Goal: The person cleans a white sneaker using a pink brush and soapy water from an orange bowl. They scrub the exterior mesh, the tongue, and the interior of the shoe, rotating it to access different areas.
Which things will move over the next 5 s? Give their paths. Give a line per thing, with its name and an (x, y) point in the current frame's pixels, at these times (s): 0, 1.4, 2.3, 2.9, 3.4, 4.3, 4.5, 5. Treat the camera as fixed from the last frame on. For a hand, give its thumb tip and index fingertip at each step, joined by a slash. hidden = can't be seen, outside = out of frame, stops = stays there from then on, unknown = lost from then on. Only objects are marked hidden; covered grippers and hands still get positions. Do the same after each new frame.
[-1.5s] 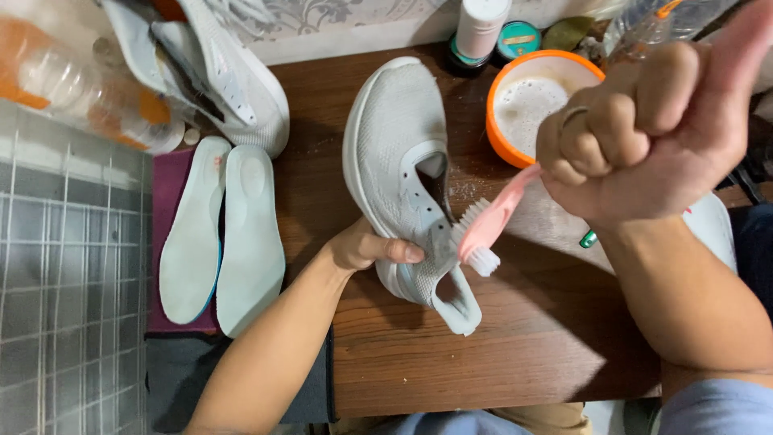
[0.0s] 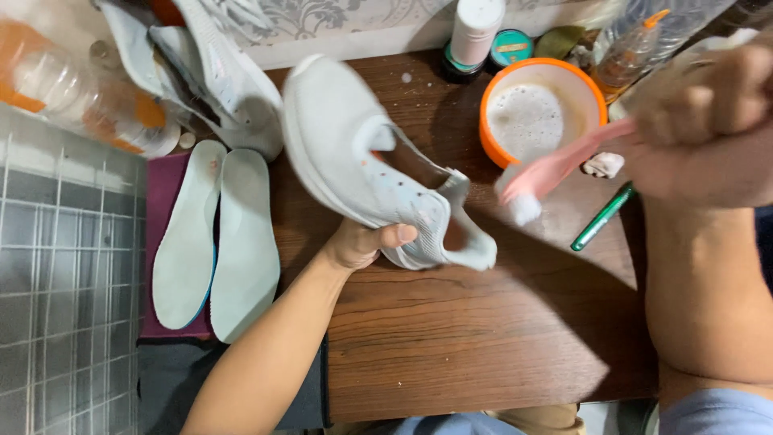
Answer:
white mesh sneaker: (372, 175) (351, 169) (361, 168) (376, 167) (378, 174) (394, 186) (400, 194) (410, 234)
pink long-handled brush: (610, 137) (545, 145) (585, 142) (589, 153) (599, 144) (595, 115) (619, 146) (610, 171)
left hand: (412, 232)/(424, 213) (414, 235)/(431, 216) (405, 228)/(419, 208) (331, 184)/(405, 190) (340, 198)/(398, 183) (338, 187)/(421, 175) (339, 175)/(436, 169) (381, 178)/(453, 215)
right hand: (769, 72)/(743, 114) (559, 92)/(556, 159) (709, 38)/(651, 123) (671, 96)/(609, 165) (598, 151)/(557, 193) (769, 64)/(735, 95) (714, 144)/(749, 143) (500, 191)/(525, 200)

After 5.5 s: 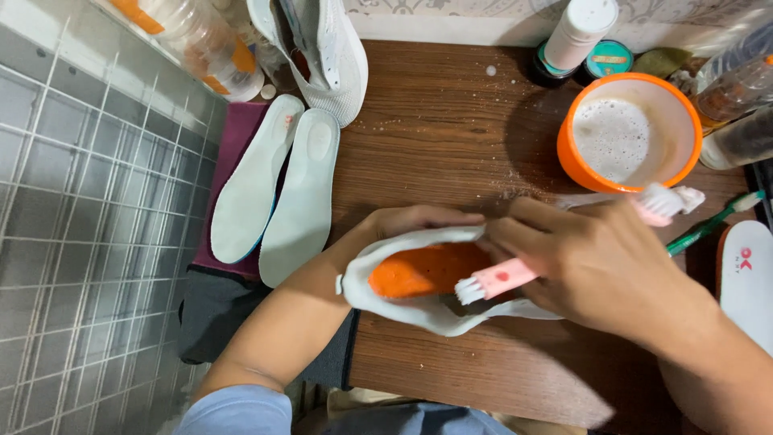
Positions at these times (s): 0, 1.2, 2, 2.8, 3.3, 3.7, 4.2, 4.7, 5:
white mesh sneaker: (441, 275) (442, 174) (437, 175) (437, 204) (452, 227) (462, 238) (473, 262) (464, 258) (467, 258)
pink long-handled brush: (562, 251) (535, 244) (519, 238) (702, 191) (760, 110) outside (673, 234) (649, 232) (658, 235)
left hand: (473, 215)/(482, 230) (377, 139)/(455, 94) (379, 124)/(440, 116) (382, 126)/(459, 123) (434, 143)/(488, 159) (463, 149)/(496, 156) (510, 176)/(498, 192) (496, 176)/(494, 178) (494, 178)/(494, 178)
right hand: (497, 253)/(499, 234) (495, 231)/(480, 210) (480, 234)/(478, 219) (728, 248)/(735, 246) outside outside (677, 208)/(626, 241) (640, 195)/(608, 242) (648, 199)/(622, 243)

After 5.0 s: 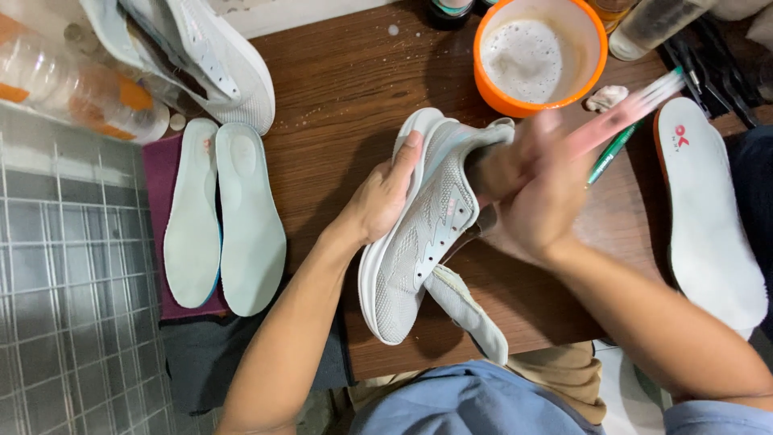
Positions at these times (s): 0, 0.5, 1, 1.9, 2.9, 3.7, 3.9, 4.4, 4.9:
white mesh sneaker: (420, 221) (432, 223) (422, 219) (412, 220) (433, 222) (400, 212) (412, 231) (432, 244) (434, 236)
pink long-handled brush: (580, 139) (581, 162) (621, 129) (551, 141) (640, 150) (692, 219) (694, 193) (660, 113) (633, 103)
left hand: (414, 133)/(426, 133) (418, 134)/(426, 127) (410, 133)/(414, 131) (410, 133)/(432, 139) (422, 136)/(423, 132) (352, 157)/(412, 153) (412, 177)/(449, 166) (508, 233)/(484, 197) (407, 296)/(414, 221)
right hand: (558, 106)/(551, 158) (591, 113)/(572, 168) (622, 91)/(582, 151) (524, 107)/(518, 166) (661, 92)/(622, 156) outside/(769, 224) outside (731, 154)/(689, 121) (668, 138)/(646, 110)

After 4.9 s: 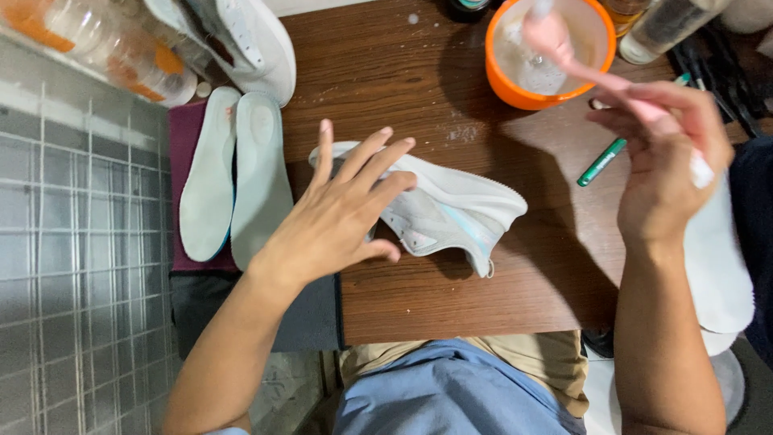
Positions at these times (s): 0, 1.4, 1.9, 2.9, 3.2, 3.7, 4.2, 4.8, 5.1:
white mesh sneaker: (429, 205) (433, 203) (433, 203) (429, 184) (428, 188) (431, 174) (420, 171) (426, 167) (425, 163)
pink long-handled brush: (622, 91) (480, 254) (473, 273) (470, 250) (462, 236) (452, 216) (445, 213) (444, 227) (433, 217)
left hand: (399, 262)/(411, 188) (462, 167)/(418, 155) (464, 167)/(404, 163) (461, 155)/(418, 146) (465, 159)/(407, 159) (466, 154)/(425, 144) (396, 188)/(343, 121) (362, 144)/(335, 106) (374, 103)/(369, 108)
right hand: (652, 125)/(634, 98) (493, 268)/(482, 247) (504, 293)/(469, 253) (492, 267)/(446, 229) (503, 263)/(451, 227) (494, 244)/(458, 212) (465, 224)/(460, 231) (454, 232)/(449, 244) (463, 239)/(450, 231)

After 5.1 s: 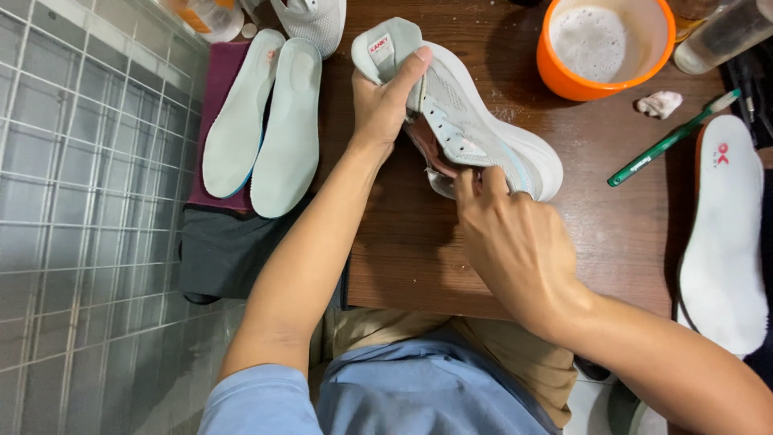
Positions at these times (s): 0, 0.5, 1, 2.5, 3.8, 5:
white mesh sneaker: (465, 124) (454, 128) (448, 135) (447, 132) (446, 143) (454, 147)
pink long-handled brush: (465, 179) (446, 190) (409, 178) (408, 164) (437, 209) (427, 213)
left hand: (425, 52)/(418, 59) (416, 63)/(410, 60) (417, 65)/(414, 67) (417, 60)/(412, 70) (415, 67)/(412, 75) (421, 66)/(417, 71)
right hand: (492, 205)/(479, 195) (477, 218)/(464, 213) (433, 201)/(448, 200) (418, 209)/(400, 189) (437, 225)/(447, 250) (433, 226)/(439, 249)

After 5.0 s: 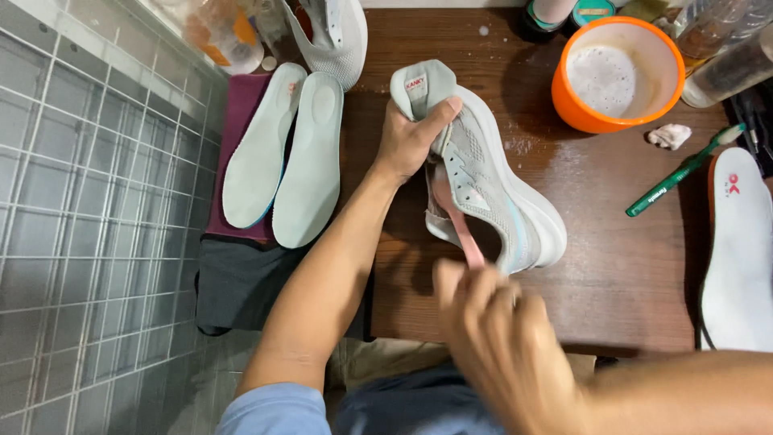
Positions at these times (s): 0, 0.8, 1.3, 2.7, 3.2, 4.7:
white mesh sneaker: (486, 181) (486, 174) (484, 182) (477, 201) (487, 207) (459, 162)
pink long-handled brush: (471, 251) (472, 224) (493, 287) (503, 227) (687, 178) (693, 186)
left hand: (454, 104)/(448, 107) (459, 105)/(449, 115) (457, 105)/(450, 113) (472, 110)/(463, 112) (456, 110)/(411, 74) (431, 252)/(411, 179)
right hand: (479, 265)/(484, 287) (475, 248)/(468, 266) (490, 281)/(479, 334) (527, 256)/(521, 265) (724, 218)/(737, 212) (719, 210)/(709, 208)

